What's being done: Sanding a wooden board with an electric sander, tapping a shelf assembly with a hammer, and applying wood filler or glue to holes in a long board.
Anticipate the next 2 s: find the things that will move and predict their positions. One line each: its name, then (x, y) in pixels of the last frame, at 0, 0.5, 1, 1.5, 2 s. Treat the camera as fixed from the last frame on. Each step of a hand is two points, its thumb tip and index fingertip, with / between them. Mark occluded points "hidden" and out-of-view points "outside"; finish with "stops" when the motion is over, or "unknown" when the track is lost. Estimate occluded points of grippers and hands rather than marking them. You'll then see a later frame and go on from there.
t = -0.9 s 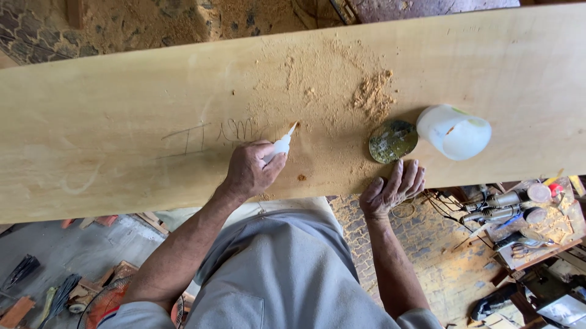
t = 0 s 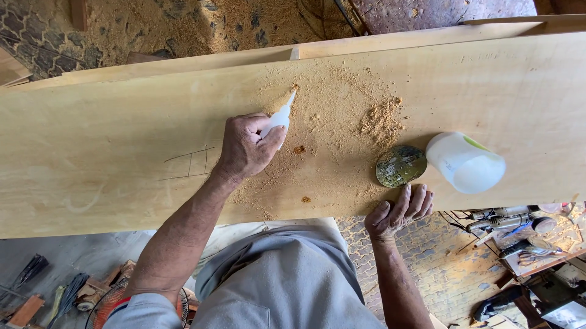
small white glue bottle with nozzle: (278, 121) (277, 122) (278, 123) (282, 119) (258, 151)
left hand: (282, 128)/(277, 135) (282, 131)/(277, 139) (284, 131)/(280, 137) (284, 129)/(280, 137) (263, 163)/(260, 147)
right hand: (388, 202)/(408, 185) (388, 202)/(409, 185) (388, 202)/(409, 185) (388, 201)/(409, 184) (358, 194)/(368, 184)

